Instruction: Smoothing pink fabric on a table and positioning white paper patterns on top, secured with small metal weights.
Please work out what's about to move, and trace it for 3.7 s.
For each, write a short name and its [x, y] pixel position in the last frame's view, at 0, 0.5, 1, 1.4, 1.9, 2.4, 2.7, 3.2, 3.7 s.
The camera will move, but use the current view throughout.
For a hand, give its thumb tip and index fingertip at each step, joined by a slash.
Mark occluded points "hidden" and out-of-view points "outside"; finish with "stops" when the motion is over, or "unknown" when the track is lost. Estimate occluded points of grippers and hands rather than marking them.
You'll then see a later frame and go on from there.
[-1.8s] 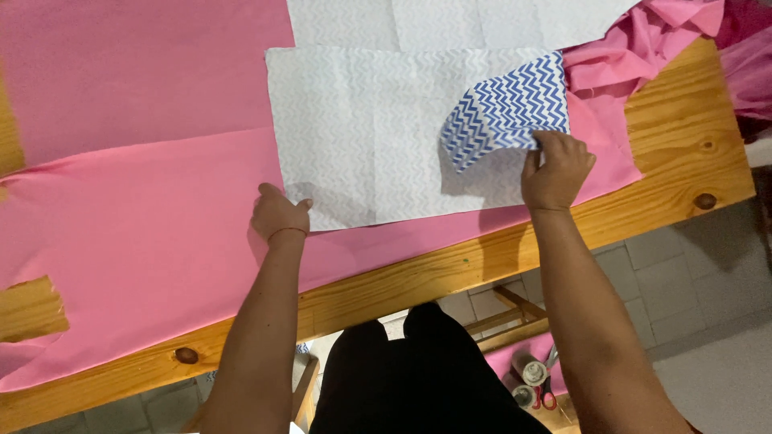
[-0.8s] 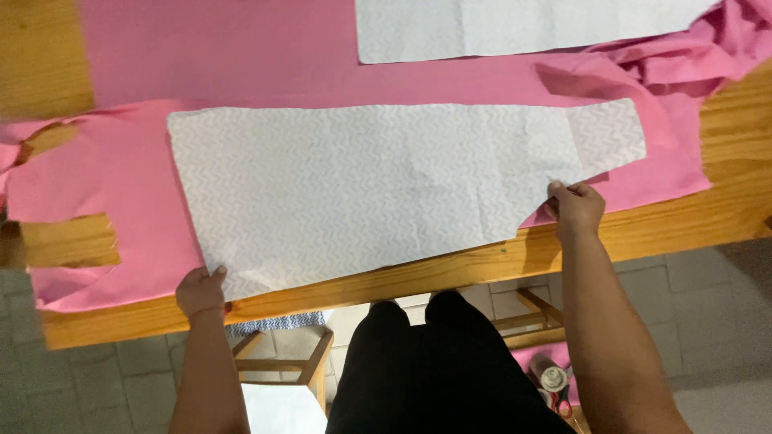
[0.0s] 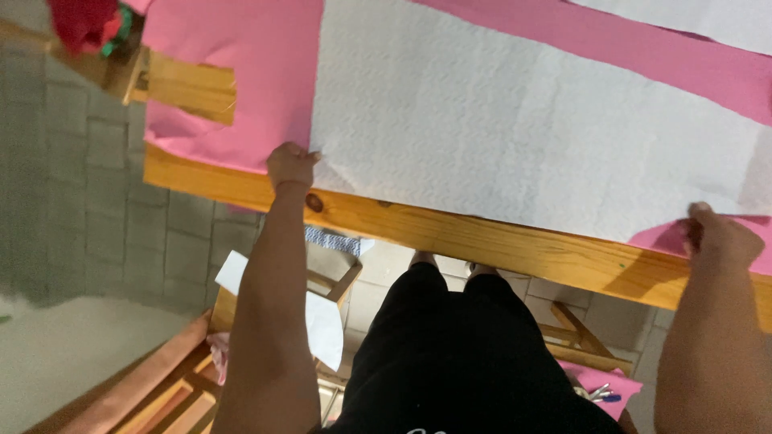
white chevron pattern piece: [513, 133] [472, 130] [476, 130] [487, 124] [487, 129] [461, 125] [486, 132] [465, 122] [458, 118]
left hand: [320, 155]/[304, 164] [310, 146]/[303, 149] [295, 152]/[285, 161] [292, 148]/[282, 154] [290, 149]/[280, 157] [297, 148]/[285, 156] [296, 149]/[284, 153] [286, 146]/[277, 152] [287, 144]/[279, 151]
right hand: [687, 206]/[687, 230] [639, 203]/[655, 210] [650, 199]/[650, 226] [648, 201]/[651, 216] [644, 203]/[648, 217] [664, 208]/[663, 207] [655, 202]/[662, 214] [646, 200]/[647, 209] [647, 201]/[651, 212]

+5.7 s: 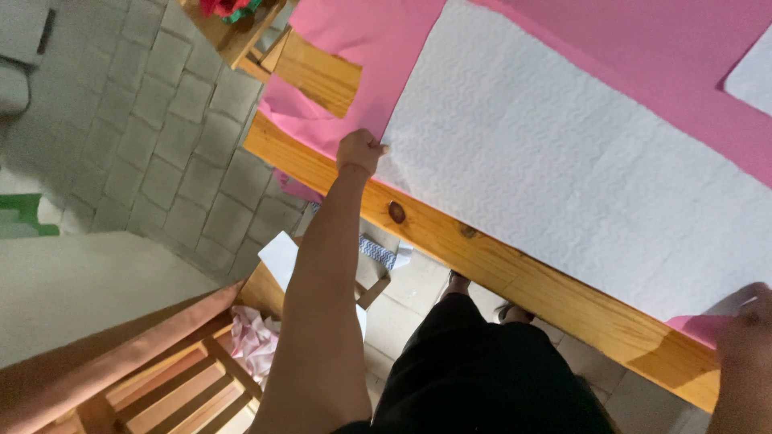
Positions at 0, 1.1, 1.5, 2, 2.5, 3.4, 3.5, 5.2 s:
white chevron pattern piece: [567, 169] [580, 177] [593, 185] [558, 180] [562, 172] [591, 182] [591, 177] [558, 166]
right hand: [705, 327]/[743, 316] [710, 296]/[729, 298] [716, 301]/[753, 289] [709, 302]/[753, 289] [711, 302]/[761, 288] [716, 301]/[753, 295] [710, 299]/[753, 290] unknown

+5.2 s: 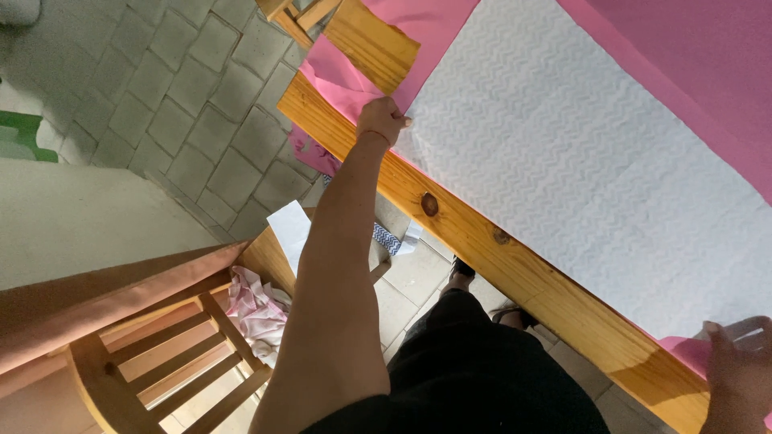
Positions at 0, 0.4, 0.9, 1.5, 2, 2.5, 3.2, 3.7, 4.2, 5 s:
white chevron pattern piece: [585, 169] [593, 175] [604, 176] [609, 174] [591, 169] [590, 173] [604, 187] [608, 186] [593, 177] [613, 179]

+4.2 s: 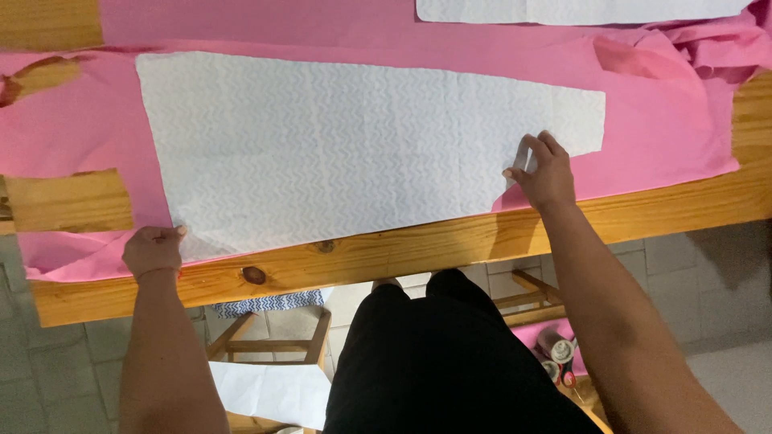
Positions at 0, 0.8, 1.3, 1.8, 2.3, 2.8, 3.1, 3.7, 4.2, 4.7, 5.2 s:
white chevron pattern piece: [350, 147] [359, 139] [345, 141] [347, 142] [368, 144] [360, 143] [359, 147] [370, 145] [369, 141] [336, 137] [328, 143]
left hand: [185, 225]/[176, 233] [187, 218]/[179, 232] [182, 219]/[172, 233] [188, 217]/[178, 228] [168, 229]/[181, 216] [206, 221]/[178, 212] [234, 225]/[176, 215] [239, 223]/[185, 209] [236, 207]/[192, 194] [232, 203]/[188, 188] [47, 109]/[36, 83]
right hand: [509, 171]/[526, 139] [490, 179]/[520, 144] unknown

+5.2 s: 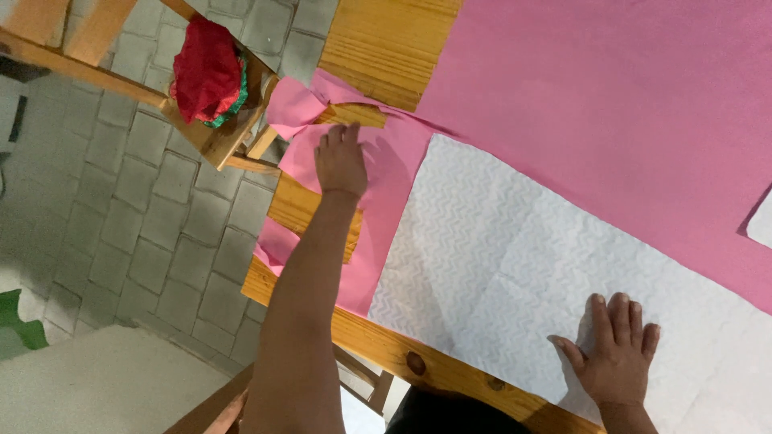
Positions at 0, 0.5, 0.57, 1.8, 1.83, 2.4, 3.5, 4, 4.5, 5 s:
white chevron pattern piece: [573, 307] [565, 306] [564, 307] [565, 302] [565, 301] [598, 315] [613, 328] [604, 322] stops
left hand: [352, 148]/[356, 124] [309, 113]/[309, 107] [308, 111]/[305, 105] [428, 170]/[439, 124] [429, 172]/[439, 124] [459, 289]/[444, 232] [464, 305]/[439, 253] stops

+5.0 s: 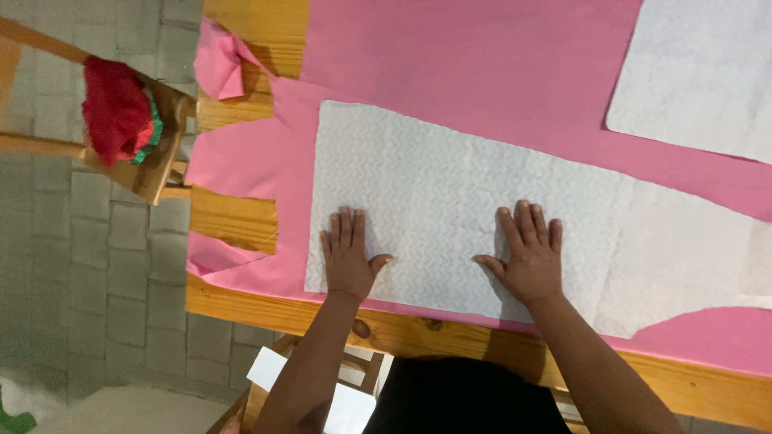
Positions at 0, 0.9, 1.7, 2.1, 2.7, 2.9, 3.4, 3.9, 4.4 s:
white chevron pattern piece: [513, 229] [500, 233] [508, 227] [492, 226] [482, 227] [502, 236] [511, 228] stops
left hand: [394, 254]/[359, 211] [415, 272]/[409, 231] [419, 278]/[400, 225] [376, 270]/[362, 231] [357, 269]/[342, 232] [407, 276]/[393, 229] [368, 263]/[330, 233] [447, 262]/[428, 216] [447, 258]/[428, 215]
right hand: [478, 257]/[502, 209] [472, 257]/[499, 206] [481, 256]/[504, 207] [478, 262]/[506, 213] [478, 262]/[507, 211] [477, 260]/[504, 210] [475, 257]/[504, 212] [471, 260]/[498, 210] [551, 265]/[582, 209]

